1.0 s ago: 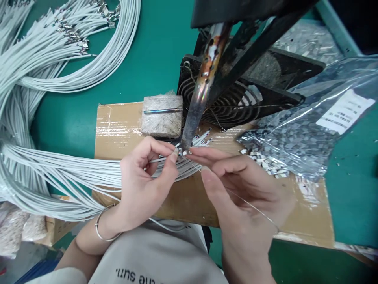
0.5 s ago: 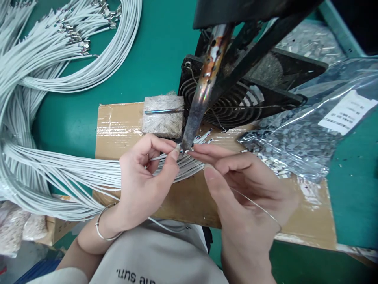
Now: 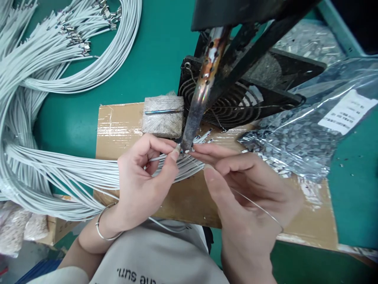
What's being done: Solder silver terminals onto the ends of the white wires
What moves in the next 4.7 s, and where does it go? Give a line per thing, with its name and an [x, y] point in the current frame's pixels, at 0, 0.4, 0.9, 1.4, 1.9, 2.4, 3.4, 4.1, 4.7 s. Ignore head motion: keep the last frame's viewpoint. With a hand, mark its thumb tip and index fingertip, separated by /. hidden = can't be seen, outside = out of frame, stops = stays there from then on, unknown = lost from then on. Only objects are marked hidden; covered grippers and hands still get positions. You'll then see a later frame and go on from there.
right hand: [203, 165]/[210, 177] [203, 165]/[210, 175] [201, 166]/[208, 176] [201, 165]/[208, 176] [200, 165]/[207, 175] [199, 166]/[206, 174] [199, 165]/[205, 174] [198, 165]/[205, 173] [198, 164]/[203, 170]

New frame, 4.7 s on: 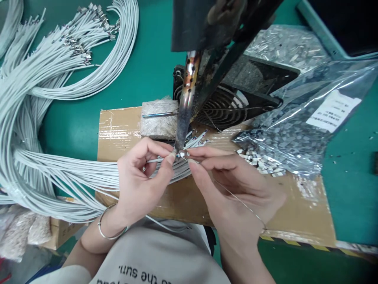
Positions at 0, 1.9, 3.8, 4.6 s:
white wire: [154, 161] [159, 226] [161, 254] hidden
small silver terminal: [182, 155] [195, 221] outside hidden
brown sponge pad: hidden outside outside [195, 156]
left hand: [173, 154]/[171, 162] [180, 223]/[177, 227] [155, 229]/[163, 234] [158, 170]/[155, 152]
right hand: [192, 163]/[195, 169] [251, 242]/[222, 249] outside [203, 156]/[214, 156]

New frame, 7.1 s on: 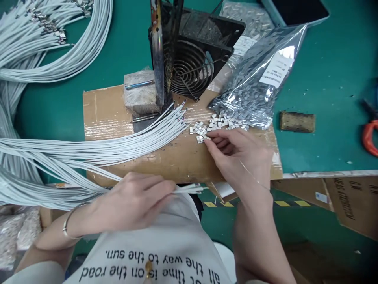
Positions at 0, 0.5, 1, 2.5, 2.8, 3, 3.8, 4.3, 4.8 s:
thin solder wire: [251, 174] [266, 176] [227, 175] [208, 170] [206, 167] [211, 173] [194, 171] [205, 167] [207, 166]
small bunch of white wires: [177, 189] [155, 157] [150, 157] [147, 161] [148, 161] [147, 161] [138, 155] [138, 154] [136, 150]
small silver terminal: [207, 139] [214, 144] [187, 151] [170, 164] [171, 164] [170, 163] [164, 153] [168, 156] [171, 155]
left hand: [167, 194]/[173, 196] [165, 156]/[161, 163] [167, 154]/[163, 162] [168, 162]/[163, 172] [169, 162]/[162, 172] [168, 164]/[163, 173] [161, 150]/[158, 156] [165, 154]/[162, 158] [164, 150]/[161, 154]
right hand: [209, 139]/[205, 137] [217, 143]/[216, 141] [188, 150]/[186, 151] [170, 161]/[171, 161] [168, 163]/[172, 164] [173, 161]/[172, 164] [167, 158]/[160, 151] [170, 154]/[164, 151] [174, 153]/[172, 149]

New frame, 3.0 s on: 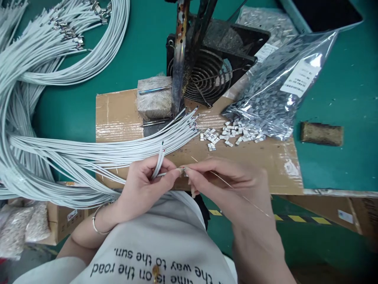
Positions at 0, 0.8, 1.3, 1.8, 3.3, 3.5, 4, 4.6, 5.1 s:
thin solder wire: [229, 185] [210, 182] [223, 179] [224, 178] [231, 173] [232, 173] [213, 148] [216, 155] [217, 148]
small bunch of white wires: [158, 166] [150, 160] [150, 160] [148, 155] [150, 154] [150, 154] [148, 146] [143, 130] [144, 126]
small silver terminal: [184, 171] [177, 161] [182, 163] [185, 162] [184, 161] [184, 160] [186, 150] [176, 128] [175, 124]
left hand: [179, 172]/[174, 180] [173, 157]/[171, 163] [178, 161]/[174, 164] [177, 156]/[173, 160] [180, 161]/[176, 167] [179, 160]/[176, 166] [176, 152]/[173, 156] [169, 134]/[166, 136] [170, 130]/[167, 131]
right hand: [186, 169]/[186, 172] [180, 165]/[175, 158] [184, 161]/[178, 159] [187, 161]/[186, 157] [187, 158]/[188, 154] [187, 159]/[187, 155] [216, 148]/[196, 131] [188, 137]/[192, 144] [188, 131]/[192, 136]

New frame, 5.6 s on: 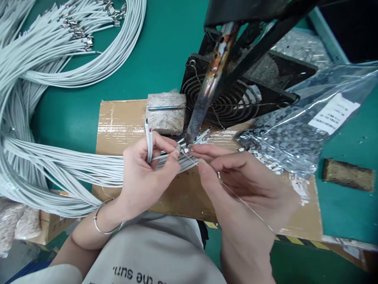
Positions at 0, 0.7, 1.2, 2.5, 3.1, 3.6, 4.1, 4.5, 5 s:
thin solder wire: [235, 194] [238, 189] [243, 186] [241, 209] [245, 216] [255, 227] [237, 238] [218, 216] [238, 227]
small bunch of white wires: [149, 148] [151, 144] [154, 146] [151, 162] [155, 168] [159, 172] [159, 174] [160, 181] [156, 176]
small silver terminal: [186, 150] [188, 146] [192, 151] [187, 176] [189, 179] [191, 189] [190, 189] stops
left hand: [180, 155]/[176, 158] [180, 149]/[176, 153] [185, 156]/[179, 159] [184, 167]/[177, 176] [184, 173]/[176, 179] [182, 174]/[174, 182] [183, 181]/[179, 188] [178, 172]/[173, 180] [186, 176]/[180, 180]
right hand: [200, 161]/[206, 173] [204, 156]/[209, 167] [217, 146]/[208, 140] [189, 175]/[185, 167] [192, 177]/[184, 176] [191, 179]/[188, 175] [199, 190]/[187, 202] [186, 181]/[177, 179] [188, 180]/[184, 178]

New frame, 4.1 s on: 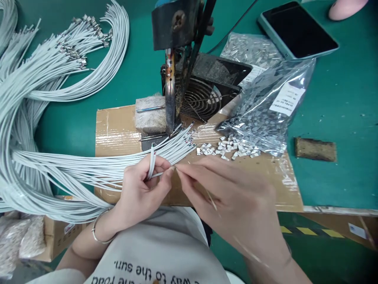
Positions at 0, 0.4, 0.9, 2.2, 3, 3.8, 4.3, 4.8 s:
thin solder wire: [214, 204] [200, 191] [214, 196] [230, 188] [218, 194] [221, 193] [217, 192] [217, 194]
small bunch of white wires: [152, 166] [152, 170] [148, 166] [142, 167] [143, 166] [144, 165] stops
small silver terminal: [176, 173] [175, 173] [174, 173] [188, 171] [178, 175] [182, 176] [180, 173] [179, 174]
left hand: [172, 169]/[169, 175] [166, 161]/[164, 169] [173, 163]/[168, 167] [169, 168]/[165, 171] [170, 165]/[166, 170] [171, 167]/[166, 173] [189, 153]/[174, 152] [170, 164]/[166, 170]
right hand: [183, 172]/[174, 183] [174, 168]/[165, 165] [175, 167]/[170, 163] [189, 165]/[183, 165] [179, 172]/[174, 167] [184, 170]/[179, 167] [183, 170]/[177, 168] [181, 171]/[176, 167]

